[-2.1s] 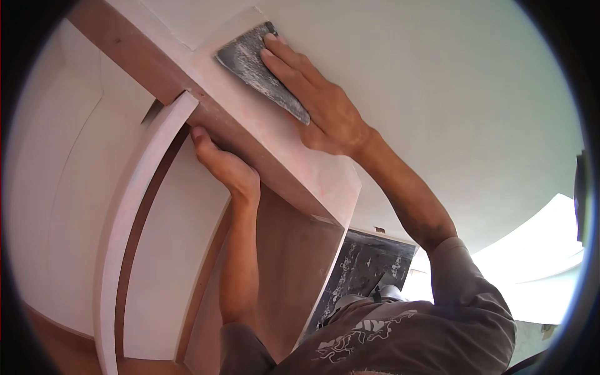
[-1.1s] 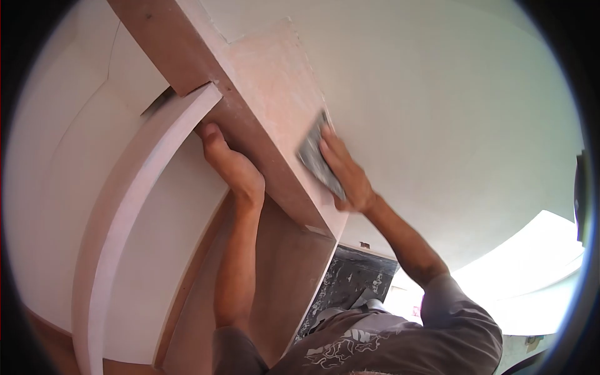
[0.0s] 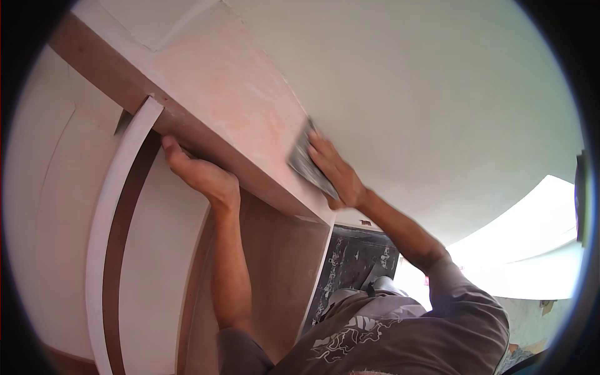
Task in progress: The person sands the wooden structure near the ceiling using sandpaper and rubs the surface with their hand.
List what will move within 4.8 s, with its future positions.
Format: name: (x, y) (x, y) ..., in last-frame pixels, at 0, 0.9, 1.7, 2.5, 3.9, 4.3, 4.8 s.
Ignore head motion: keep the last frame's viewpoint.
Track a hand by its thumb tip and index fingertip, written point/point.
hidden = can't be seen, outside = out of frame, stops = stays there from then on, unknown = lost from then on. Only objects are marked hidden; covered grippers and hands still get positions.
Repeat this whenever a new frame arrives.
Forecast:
dark gray folded sandpaper: (308, 157) (260, 110) (326, 188) (366, 221) (387, 231) stops
left hand: (163, 141)/(174, 114) (174, 146)/(185, 118) (170, 136)/(180, 114) (305, 142)/(292, 101) (293, 168)/(279, 122) (260, 160)/(219, 107) (267, 197)/(226, 149)
right hand: (318, 190)/(311, 148) (282, 153)/(266, 95) (337, 209)/(328, 180) (373, 233)/(368, 220) (391, 240)/(388, 239) (391, 243)/(385, 239) (387, 247)/(383, 237)

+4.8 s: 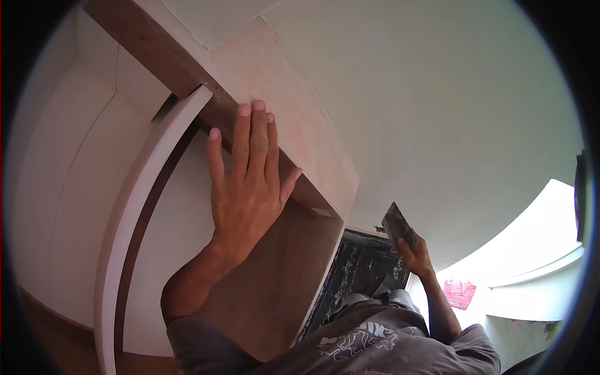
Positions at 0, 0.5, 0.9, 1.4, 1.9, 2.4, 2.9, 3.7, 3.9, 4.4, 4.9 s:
dark gray folded sandpaper: (398, 227) (395, 228) (378, 190) (250, 100) (261, 119) (239, 80) (235, 66) (232, 81) (231, 77) (237, 68) (235, 81)
left hand: (294, 167)/(265, 120) (298, 146)/(265, 94) (294, 190)/(287, 156) (220, 127)/(230, 112) (213, 124)/(230, 108) (223, 114)/(242, 104) (228, 108)/(241, 98) (219, 113)/(237, 96) (219, 117)/(227, 96) (225, 114)/(237, 97) (224, 117)/(234, 100)
right hand: (400, 239)/(396, 231) (401, 241)/(394, 233) (373, 211)/(377, 170) (251, 141)/(239, 77) (255, 143)/(257, 91) (235, 103)/(246, 52) (221, 90)/(249, 45) (216, 109)/(242, 70) (217, 106)/(235, 64) (226, 95)/(241, 60) (220, 107)/(246, 58)

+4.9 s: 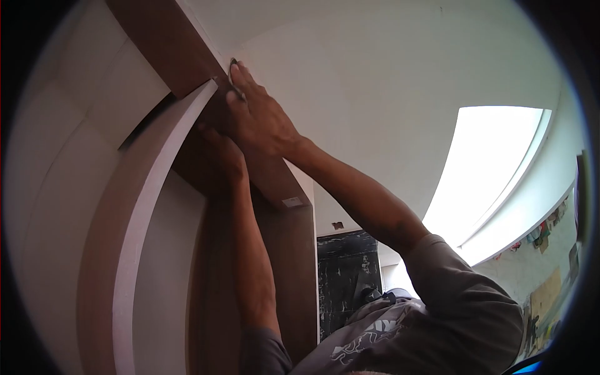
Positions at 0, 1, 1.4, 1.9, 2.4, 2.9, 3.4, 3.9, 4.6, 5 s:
dark gray folded sandpaper: (235, 80) (239, 71) (228, 80) (270, 128) (269, 105) (241, 67) (262, 107) (284, 136) (266, 105) (261, 89)
left hand: (205, 126)/(206, 116) (206, 127)/(206, 118) (207, 117)/(209, 108) (202, 130)/(207, 121) (209, 123)/(212, 115) (231, 126)/(212, 122) (207, 125)/(215, 120) (216, 122)/(209, 122) (211, 124)/(216, 118) (211, 124)/(217, 117)
right hand: (230, 95)/(239, 67) (231, 83)/(236, 62) (226, 112)/(229, 75) (262, 138)/(265, 105) (261, 122)/(270, 94) (230, 88)/(246, 57) (249, 127)/(264, 88) (269, 156)/(283, 117) (249, 134)/(268, 87) (243, 112)/(264, 75)

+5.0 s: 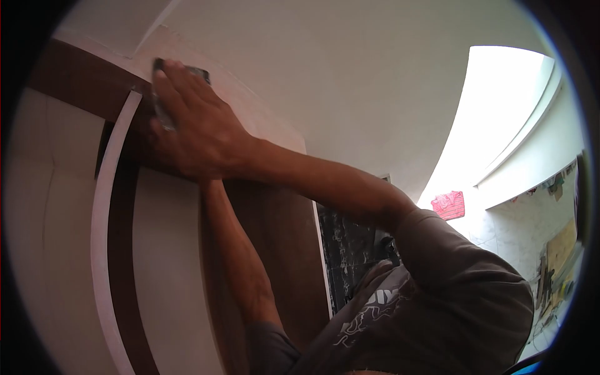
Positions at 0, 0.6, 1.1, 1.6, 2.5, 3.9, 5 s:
dark gray folded sandpaper: (172, 90) (222, 111) (191, 80) (161, 74) (159, 78) (298, 181) (350, 198)
left hand: (152, 136)/(163, 120) (152, 133)/(162, 120) (154, 134)/(163, 120) (152, 135)/(161, 124) (156, 138)/(161, 127) (199, 124)/(184, 92) (259, 161)/(259, 136)
right hand: (160, 126)/(171, 72) (208, 151)/(216, 100) (163, 126)/(178, 68) (150, 117)/(159, 60) (141, 114)/(151, 57) (313, 200)/(297, 174) (355, 207)/(349, 187)

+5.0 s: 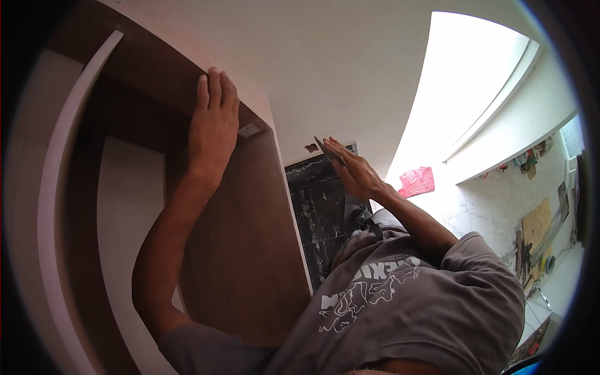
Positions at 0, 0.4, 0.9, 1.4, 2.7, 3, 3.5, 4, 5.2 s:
dark gray folded sandpaper: (329, 153) (332, 153) (331, 153) (326, 154) (143, 66) (136, 57) outside outside outside
left hand: (226, 110)/(228, 81) (266, 135)/(262, 115) (208, 78)/(200, 52) (182, 36)/(161, 14) (116, 93)/(125, 83) (109, 84)/(127, 68) (114, 70)/(126, 62) (120, 68)/(127, 60) (123, 71)/(130, 64)
right hand: (336, 162)/(327, 142) (339, 161)/(330, 143) (340, 163)/(331, 144) (335, 164)/(326, 146) (146, 66)/(141, 47) (145, 54)/(138, 46) outside (109, 23)/outside (135, 17)/outside

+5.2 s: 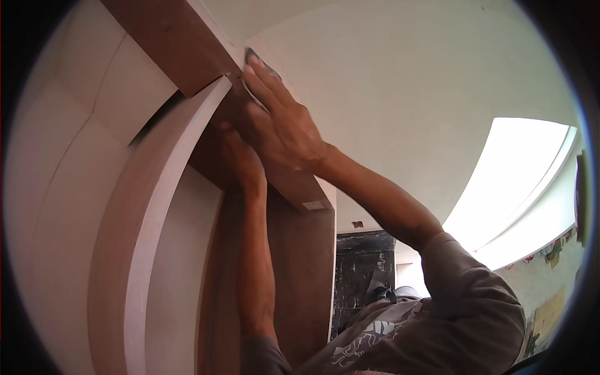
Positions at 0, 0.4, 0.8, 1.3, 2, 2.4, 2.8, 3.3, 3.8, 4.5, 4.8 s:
dark gray folded sandpaper: (257, 76) (266, 74) (265, 62) (267, 85) (283, 72) (258, 77) (264, 80) (248, 49) (262, 51) (269, 86) (269, 88)
left hand: (223, 124)/(227, 114) (225, 123)/(228, 117) (226, 124)/(227, 119) (228, 121)/(233, 113) (223, 125)/(231, 117) (235, 121)/(236, 117) (239, 122)/(235, 122) (225, 127)/(232, 121) stops
right hand: (253, 95)/(251, 61) (260, 99)/(256, 66) (255, 85)/(258, 58) (263, 110)/(262, 74) (262, 106)/(263, 76) (244, 96)/(249, 71) (256, 101)/(254, 73) (236, 68)/(243, 50) (250, 76)/(252, 52) (265, 104)/(262, 72) (268, 120)/(261, 85)

